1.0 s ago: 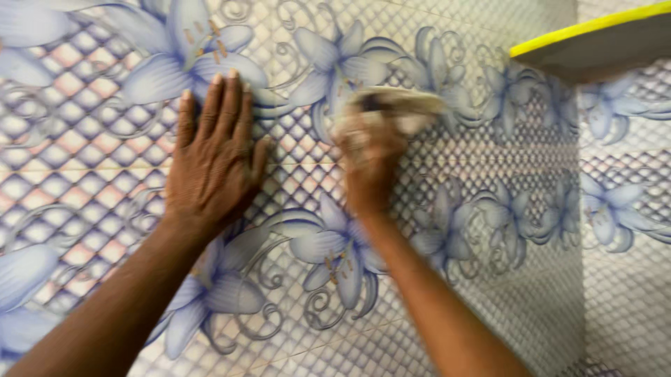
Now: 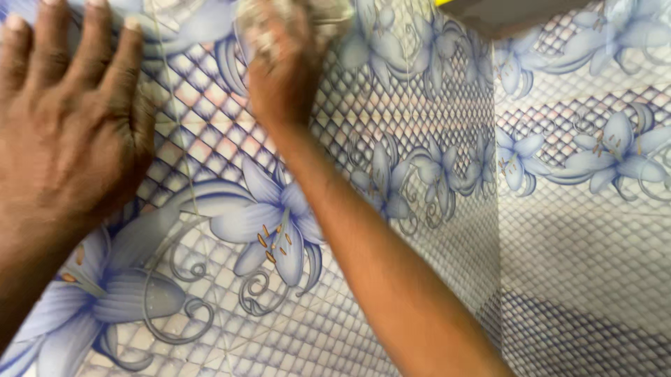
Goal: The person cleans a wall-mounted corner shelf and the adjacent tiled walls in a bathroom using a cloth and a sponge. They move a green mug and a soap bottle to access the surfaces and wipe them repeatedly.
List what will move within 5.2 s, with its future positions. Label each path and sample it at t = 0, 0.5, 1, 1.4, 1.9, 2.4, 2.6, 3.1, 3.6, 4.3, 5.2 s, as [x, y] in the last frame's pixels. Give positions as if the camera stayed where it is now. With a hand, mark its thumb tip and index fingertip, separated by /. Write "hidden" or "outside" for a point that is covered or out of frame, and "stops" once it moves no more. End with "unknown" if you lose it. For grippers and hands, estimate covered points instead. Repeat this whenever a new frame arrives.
off-white cleaning cloth: [296, 19] [375, 34] outside [289, 29] [334, 56] [271, 101] [353, 78] [247, 46] [282, 94] outside outside
left hand: [151, 87]/[132, 22] [148, 101]/[126, 29] [148, 105]/[125, 25] [141, 86]/[101, 15] [174, 105]/[123, 30] [181, 122]/[125, 41] [183, 112]/[117, 24] [77, 138]/[14, 31] [63, 141]/[16, 33] outside outside
right hand: [254, 57]/[257, 12] [351, 20]/[356, 17] outside [292, 68]/[280, 32] [327, 93]/[324, 62] [282, 145]/[280, 113] [304, 75]/[317, 62] [193, 87]/[195, 49] [217, 137]/[222, 99] [71, 306]/[38, 279] outside

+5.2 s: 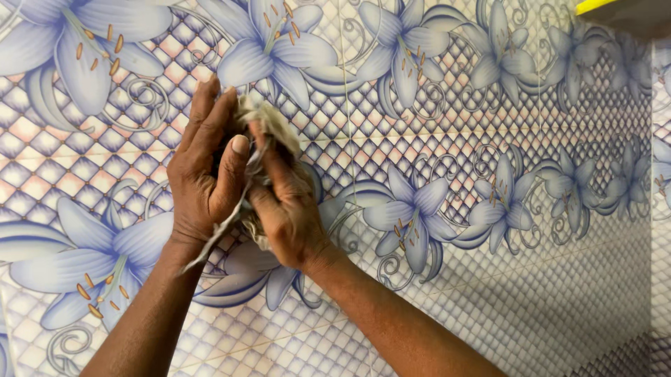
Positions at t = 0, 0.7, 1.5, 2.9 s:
off-white cleaning cloth: [264, 141] [277, 176] [105, 206] outside
left hand: [247, 140]/[230, 93] [264, 177]/[260, 148] [159, 178]/[145, 128] outside
right hand: [259, 176]/[262, 119] [286, 139]/[286, 132] [266, 122]/[273, 78] [18, 204]/[22, 131]

